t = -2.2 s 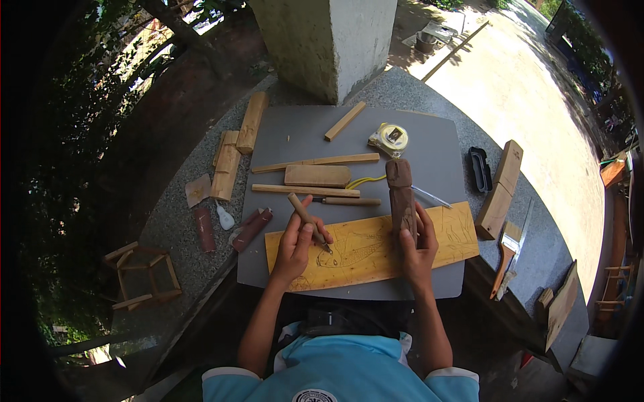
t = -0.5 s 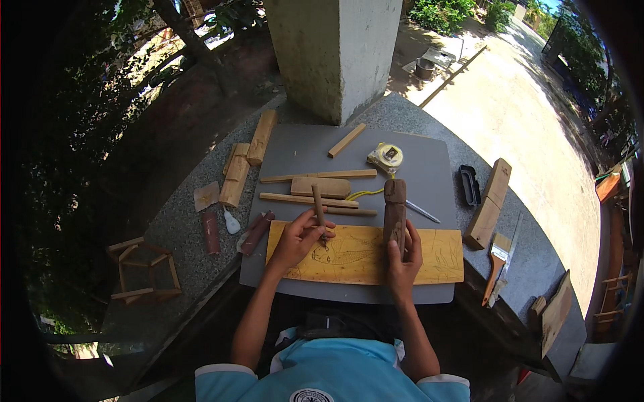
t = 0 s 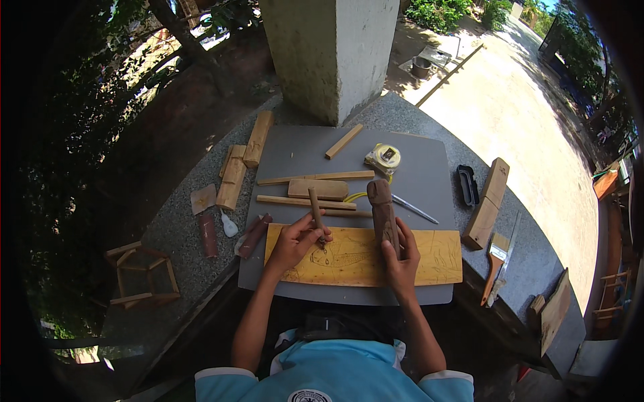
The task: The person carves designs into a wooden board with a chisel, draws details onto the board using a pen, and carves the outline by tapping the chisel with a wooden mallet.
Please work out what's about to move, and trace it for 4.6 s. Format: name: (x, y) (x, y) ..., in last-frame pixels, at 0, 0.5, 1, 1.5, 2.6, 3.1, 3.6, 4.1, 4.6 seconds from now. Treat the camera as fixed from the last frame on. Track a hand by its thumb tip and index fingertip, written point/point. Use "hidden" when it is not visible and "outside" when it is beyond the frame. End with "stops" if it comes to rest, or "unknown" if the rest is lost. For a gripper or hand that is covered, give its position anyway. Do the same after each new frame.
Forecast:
dark wooden mallet: (384, 216) (385, 217) (363, 215) (353, 172) (354, 199) (382, 204) (451, 271) (440, 272) (438, 274)
wooden-handled chisel: (317, 217) (317, 217) (318, 218) (317, 219) (309, 225) (287, 220) (325, 218) (308, 218) (308, 218)
left hand: (320, 233)/(322, 211) (320, 233)/(322, 211) (321, 234)/(322, 212) (321, 236)/(323, 214) (313, 236)/(314, 222) (293, 233)/(290, 219) (328, 220)/(331, 211) (347, 223)/(352, 213) (345, 220)/(350, 208)
right hand: (384, 243)/(397, 219) (384, 244)/(397, 220) (373, 234)/(376, 205) (363, 197)/(360, 168) (373, 242)/(373, 200) (396, 239)/(404, 206) (450, 298)/(462, 282) (437, 297)/(448, 280) (435, 298)/(446, 281)

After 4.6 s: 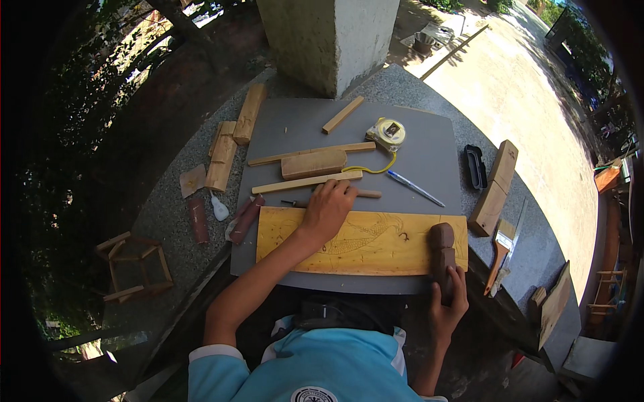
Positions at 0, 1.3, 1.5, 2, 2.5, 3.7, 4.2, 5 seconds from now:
dark wooden mallet: (443, 260) (425, 223) (420, 221) (415, 193) (404, 190) (382, 168) (379, 159) (364, 167)
wooden-handled chisel: (355, 193) (306, 182) (307, 179) (326, 179) (320, 177) (334, 185) (334, 184) (303, 192)
left hand: (344, 199)/(350, 187) (319, 185)/(337, 207) (313, 179)/(332, 203) (346, 193)/(346, 204) (343, 191)/(341, 199) (355, 195)/(349, 199) (349, 194)/(343, 198) (317, 213)/(320, 194)
right hand: (438, 286)/(450, 269) (425, 244)/(431, 213) (419, 242)/(427, 210) (415, 214)/(429, 175) (402, 210)/(416, 173) (389, 181)/(393, 153) (384, 182)/(384, 153) (374, 186)/(377, 152)

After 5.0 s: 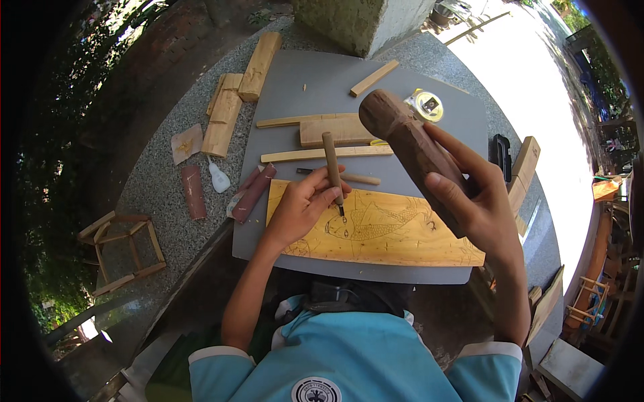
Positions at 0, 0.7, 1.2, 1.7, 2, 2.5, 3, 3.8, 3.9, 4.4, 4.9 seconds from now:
dark wooden mallet: (415, 153) (401, 148) (411, 125) (388, 135) (381, 145) (387, 128) (391, 137) (398, 142) (398, 122) (376, 133) (369, 131)
wooden-handled chisel: (334, 173) (340, 175) (344, 179) (340, 179) (341, 179) (342, 178) (346, 180) (347, 178) (349, 177) (342, 180) (339, 185)
left hand: (337, 191)/(341, 168) (341, 195)/(347, 176) (343, 200)/(349, 181) (343, 201)/(348, 183) (343, 201)/(347, 182) (343, 201)/(347, 184) (345, 201)/(353, 174) (346, 200)/(349, 174) (347, 200)/(350, 177) (346, 203)/(345, 186) (343, 203)/(343, 185)
right hand: (429, 180)/(429, 135) (413, 168)/(411, 125) (424, 151)/(423, 106) (403, 169)/(396, 122) (398, 163)/(393, 119) (402, 154)/(395, 111) (411, 135)/(405, 106) (408, 142)/(400, 116) (406, 140)/(398, 114) (388, 140)/(379, 113) (379, 139)/(368, 114)

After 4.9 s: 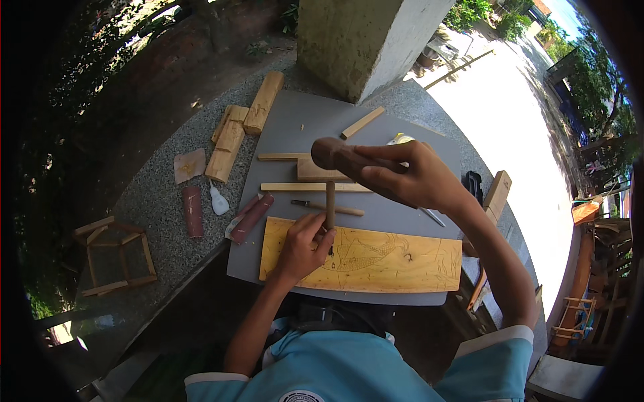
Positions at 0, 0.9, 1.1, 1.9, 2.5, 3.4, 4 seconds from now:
dark wooden mallet: (360, 169) (361, 171) (356, 173) (392, 186) (336, 206) (295, 166) (306, 168)
wooden-handled chisel: (330, 215) (329, 217) (327, 217) (297, 242) (308, 232) (313, 229) (316, 229)
left hand: (333, 231)/(333, 215) (332, 231)/(329, 222) (331, 231)/(327, 223) (305, 249)/(305, 242) (317, 243)/(318, 235) (322, 243)/(325, 236) (323, 243)/(324, 234)
right hand: (368, 176)/(360, 154) (366, 181)/(359, 157) (362, 185)/(355, 163) (410, 198)/(402, 170) (348, 221)/(336, 188) (311, 191)/(298, 168) (318, 181)/(306, 161)

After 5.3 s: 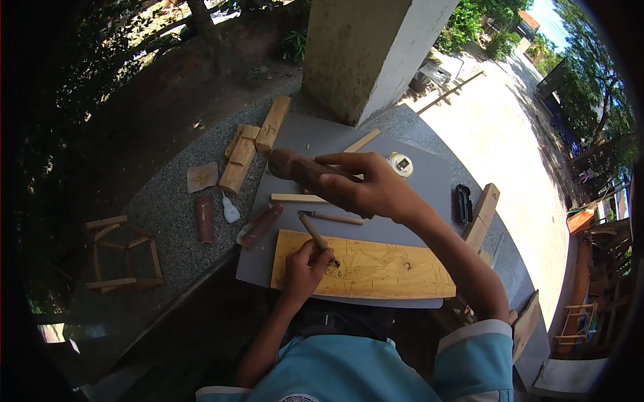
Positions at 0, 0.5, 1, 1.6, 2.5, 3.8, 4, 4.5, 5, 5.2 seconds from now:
dark wooden mallet: (312, 178) (424, 252) (417, 253) (354, 207) (314, 200) (321, 194) (316, 193) (320, 168) (326, 194) (329, 194)
left hand: (330, 252)/(329, 249) (322, 243)/(321, 228) (321, 244)/(319, 235) (326, 249)/(323, 241) (332, 253)/(327, 241) (334, 252)/(332, 243) stops
right hand: (332, 191)/(326, 170) (431, 264)/(428, 249) (424, 267)/(425, 247) (373, 227)/(364, 188) (334, 225)/(315, 189) (338, 200)/(307, 181) (332, 199)/(303, 181) (339, 189)/(322, 177) stops

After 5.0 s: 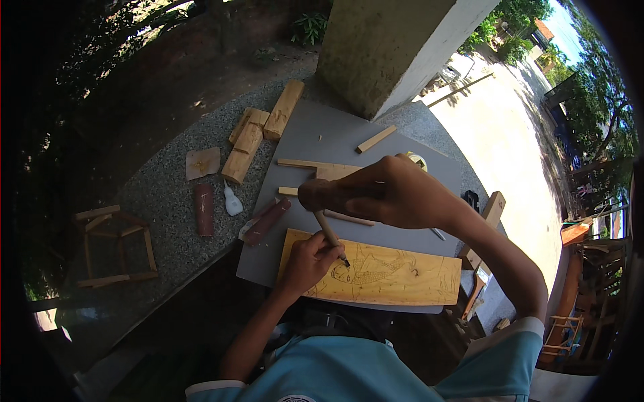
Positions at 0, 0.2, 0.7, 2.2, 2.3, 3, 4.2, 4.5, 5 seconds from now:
dark wooden mallet: (342, 198) (345, 199) (352, 186) (387, 204) (387, 203) (389, 188) (403, 197) (406, 200) (411, 213)
wooden-handled chisel: (332, 237) (333, 237) (338, 235) (343, 232) (343, 232) (348, 234) (352, 233) stops
left hand: (339, 250)/(336, 244) (338, 249)/(336, 243) (343, 249)/(341, 244) (347, 245)/(347, 237) (348, 246)/(348, 237) (351, 250)/(350, 241) (353, 251)/(354, 240) (352, 250)/(355, 239) (354, 252)/(360, 228)
right hand: (353, 198)/(337, 178) (354, 196)/(340, 180) (367, 189)/(356, 166) (404, 213)/(394, 189) (404, 213)/(393, 190) (404, 202)/(395, 178) (416, 212)/(411, 189) (423, 207)/(416, 190) (429, 209)/(422, 192)

